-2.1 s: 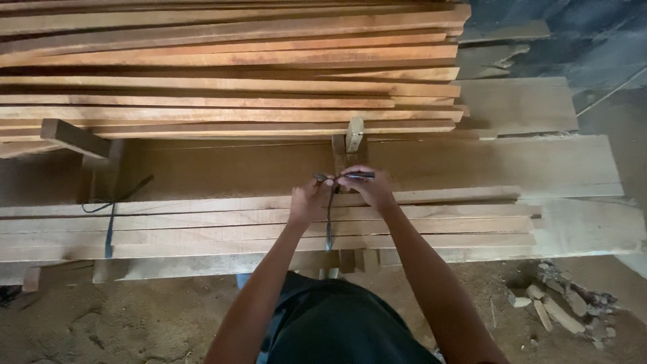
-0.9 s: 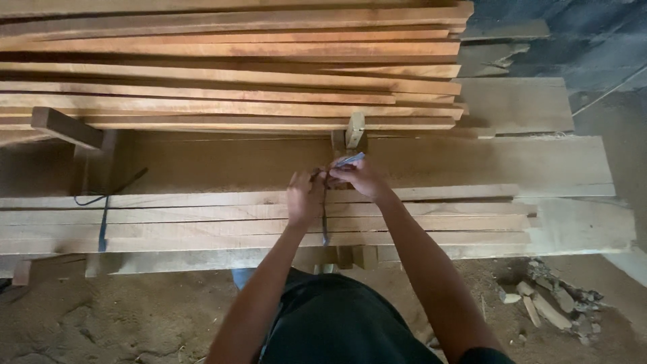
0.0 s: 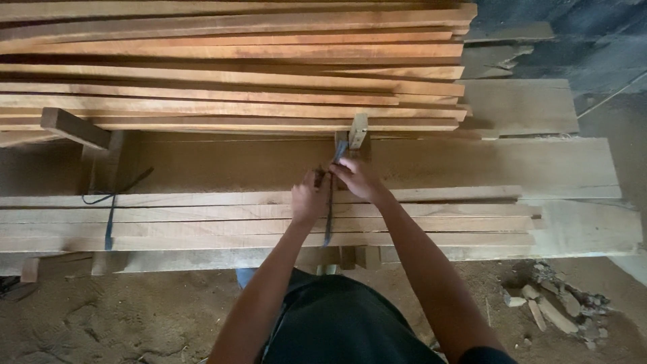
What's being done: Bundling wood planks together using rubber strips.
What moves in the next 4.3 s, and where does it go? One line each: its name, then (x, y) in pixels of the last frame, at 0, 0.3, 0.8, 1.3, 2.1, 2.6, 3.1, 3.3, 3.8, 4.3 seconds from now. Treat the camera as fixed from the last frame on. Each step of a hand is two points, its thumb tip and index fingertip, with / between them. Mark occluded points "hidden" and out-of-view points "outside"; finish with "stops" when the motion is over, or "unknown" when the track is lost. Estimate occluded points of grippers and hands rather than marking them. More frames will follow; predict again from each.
left hand: (331, 175)/(323, 178) (333, 177)/(324, 181) (324, 171)/(319, 174) (324, 181)/(317, 181) (323, 187)/(317, 190) (329, 182)/(323, 194) (326, 185)/(322, 194) (326, 189)/(323, 191) (329, 199)/(328, 197) (321, 177)/(332, 183)
right hand: (331, 168)/(335, 170) (332, 171)/(334, 166) (336, 166)/(333, 163) (309, 199)/(328, 178) (329, 175)/(332, 180) (335, 163)/(345, 168) (329, 184)/(333, 178) (333, 176)/(338, 176) (342, 171)/(340, 170) (331, 157)/(330, 162)

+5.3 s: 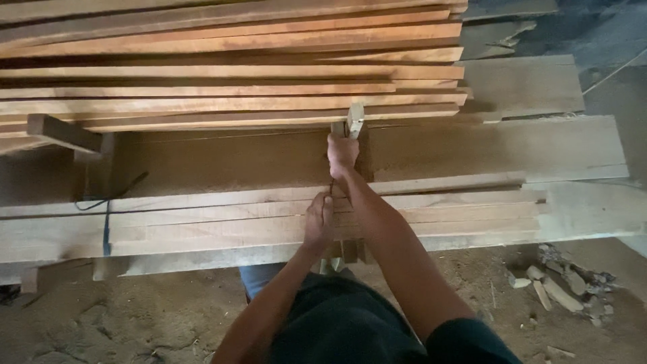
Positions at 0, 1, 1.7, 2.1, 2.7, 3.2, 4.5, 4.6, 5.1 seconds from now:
black rubber strip: (332, 189) (329, 205) (330, 213) (334, 216) (330, 219) stops
left hand: (327, 194)/(336, 199) (312, 193)/(324, 194) (316, 197)/(330, 206) (326, 194)/(337, 200) (320, 202)/(331, 207) (320, 198)/(328, 209) (317, 191)/(328, 207) (318, 190)/(327, 206) (315, 186)/(330, 192)
right hand: (330, 135)/(335, 144) (311, 152)/(316, 164) (307, 172)/(313, 178) (308, 166)/(314, 170) (302, 161)/(311, 173) (308, 172)/(314, 175) (308, 175)/(310, 180) (308, 171)/(310, 179) (303, 156)/(311, 165)

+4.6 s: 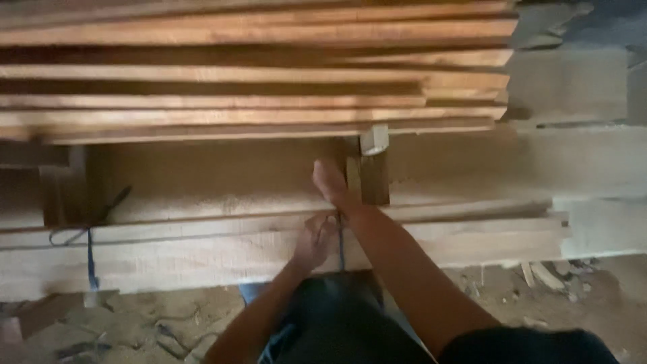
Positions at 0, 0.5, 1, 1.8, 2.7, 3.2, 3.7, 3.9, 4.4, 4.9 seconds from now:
left hand: (331, 212)/(340, 226) (327, 204)/(342, 206) (323, 214)/(337, 226) (337, 188)/(337, 201) (323, 164)/(326, 173) (327, 194)/(325, 197) (338, 192)/(339, 198) (338, 196)/(339, 195) (344, 208)/(343, 199) (341, 210)/(340, 200)
right hand: (315, 168)/(317, 175) (311, 161)/(320, 169) (307, 168)/(315, 171) (370, 165)/(368, 177) (351, 232)/(336, 207) (345, 229)/(336, 213) (347, 240)/(338, 228) (361, 218)/(351, 215) (371, 198)/(360, 181) (325, 170)/(321, 158)

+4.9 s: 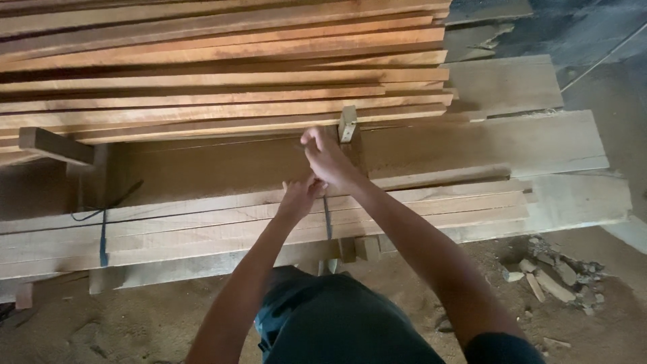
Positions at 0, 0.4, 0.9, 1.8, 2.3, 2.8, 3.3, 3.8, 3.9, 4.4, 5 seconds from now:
left hand: (324, 185)/(324, 179) (321, 187)/(320, 182) (321, 184)/(316, 181) (320, 193)/(308, 185) (311, 191)/(310, 182) (319, 187)/(312, 182) (319, 192)/(318, 187) (328, 186)/(321, 183) (328, 188)/(323, 184) (313, 191)/(310, 191) (320, 193)/(312, 189)
right hand: (308, 146)/(304, 139) (325, 179)/(327, 163) (319, 189)/(317, 181) (326, 191)/(327, 188) (326, 189)/(334, 186) (327, 188)/(330, 188) (329, 189)/(326, 184) (327, 182)/(329, 184) (326, 184)/(328, 186) (324, 177)/(324, 176) (322, 173)/(327, 173)

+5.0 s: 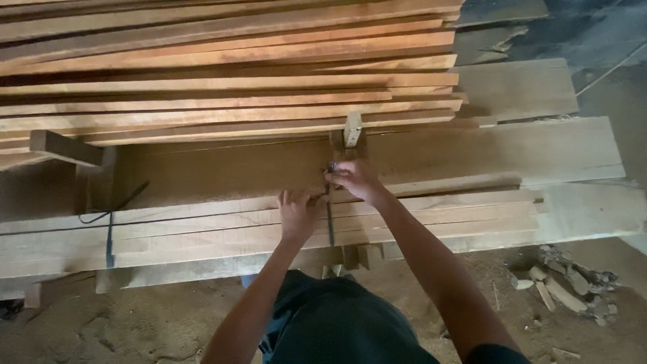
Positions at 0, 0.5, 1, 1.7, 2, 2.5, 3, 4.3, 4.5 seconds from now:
left hand: (325, 198)/(317, 194) (319, 193)/(322, 193) (318, 193)/(320, 199) (319, 199)/(320, 200) (296, 193)/(294, 189) (273, 191)/(267, 196) (276, 189)/(264, 201) (178, 228)/(171, 203) (165, 243)/(148, 212)
right hand: (327, 178)/(332, 177) (321, 168)/(323, 179) (307, 161)/(321, 164) (329, 159)/(330, 164) (335, 157)/(336, 169) (330, 193)/(334, 188) (319, 191)/(332, 191) (319, 213)/(338, 185) (310, 231)/(332, 193)

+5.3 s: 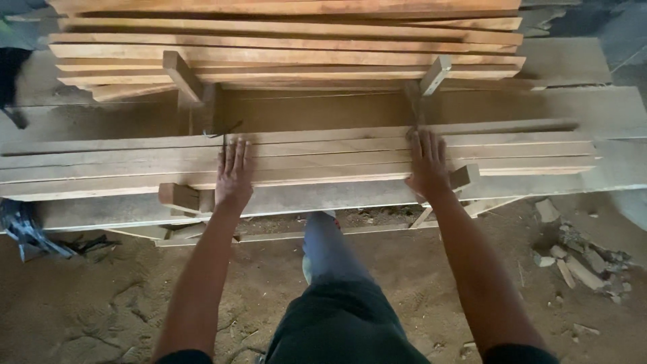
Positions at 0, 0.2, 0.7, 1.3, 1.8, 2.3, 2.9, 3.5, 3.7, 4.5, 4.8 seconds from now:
bundle of pale wood planks: (313, 160) (313, 161) (311, 157) (314, 128) stops
black rubber strip: (411, 134) (411, 134) (411, 129) (422, 128) (416, 123) (420, 111) stops
left hand: (243, 182)/(247, 142) (243, 183)/(246, 142) (243, 186)/(248, 138) (228, 135)/(229, 107) (231, 139)/(227, 96) (260, 144)/(260, 104) (258, 142)/(256, 107) (270, 142)/(262, 110) (271, 144)/(261, 111) (269, 143)/(260, 103) (286, 140)/(270, 100)
right hand: (411, 176)/(414, 132) (411, 177)/(416, 132) (416, 178)/(411, 128) (424, 141)/(425, 95) (417, 144)/(425, 90) (360, 137)/(355, 102) (358, 134)/(359, 103) (356, 136)/(366, 112) (354, 135)/(367, 114) (351, 132)/(362, 103) (349, 133)/(359, 104)

